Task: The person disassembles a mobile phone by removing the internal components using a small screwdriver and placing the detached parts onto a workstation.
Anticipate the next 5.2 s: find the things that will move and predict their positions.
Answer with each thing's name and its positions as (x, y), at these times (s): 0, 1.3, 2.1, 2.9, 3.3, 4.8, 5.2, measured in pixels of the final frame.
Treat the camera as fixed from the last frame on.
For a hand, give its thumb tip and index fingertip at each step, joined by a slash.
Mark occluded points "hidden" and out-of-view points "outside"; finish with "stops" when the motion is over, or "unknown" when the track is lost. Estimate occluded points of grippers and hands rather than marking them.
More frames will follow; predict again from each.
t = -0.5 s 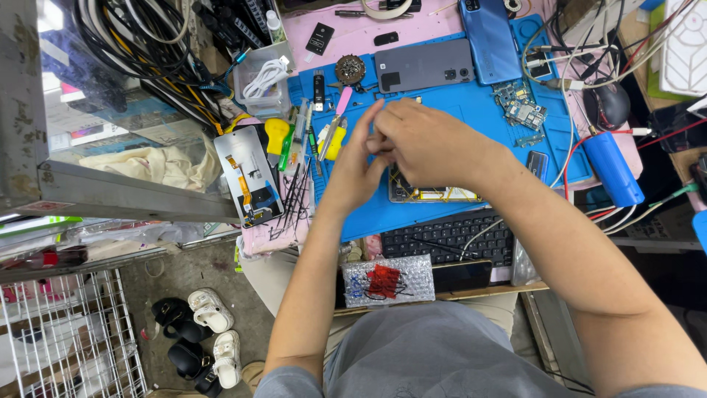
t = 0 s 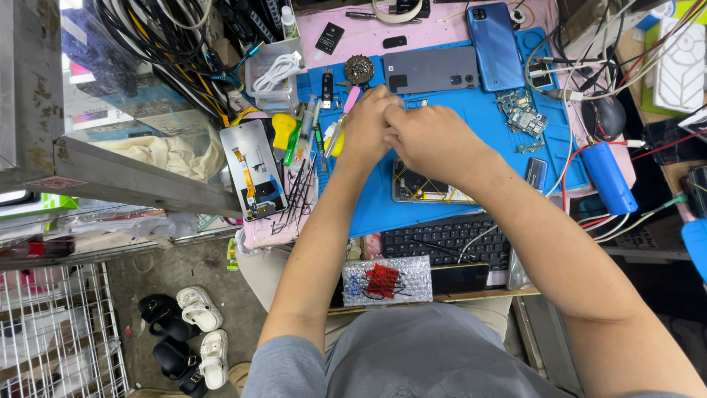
small precision screwdriver with red end: hidden (437, 212) (434, 207) (429, 186) (421, 184) (421, 179) (424, 170)
left hand: (398, 119)/(398, 113) (394, 203)/(396, 203) (391, 199)/(395, 200) (389, 185)/(391, 185) (393, 185)/(393, 183) (395, 185)/(396, 180) (394, 181)/(394, 176)
right hand: (391, 142)/(396, 127) (453, 211)/(453, 204) (452, 213)/(451, 210) (451, 191)/(445, 180) (452, 193)/(434, 183) (439, 186)/(418, 168) (425, 179)/(416, 159)

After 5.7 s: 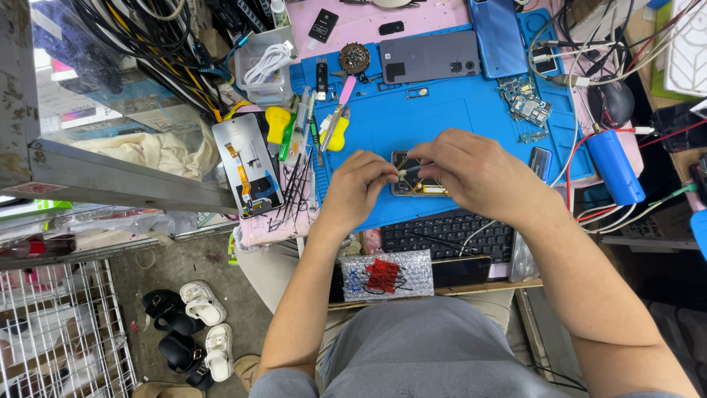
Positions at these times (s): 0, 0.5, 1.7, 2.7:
small precision screwdriver with red end: (421, 167) (406, 163) hidden (447, 105)
left hand: (393, 179)/(393, 173) (384, 179)/(398, 172) (382, 186)/(392, 145) (391, 166)/(386, 126)
right hand: (422, 177)/(412, 154) (412, 173)/(399, 152) (395, 162)/(397, 145) (452, 110)/(454, 100)

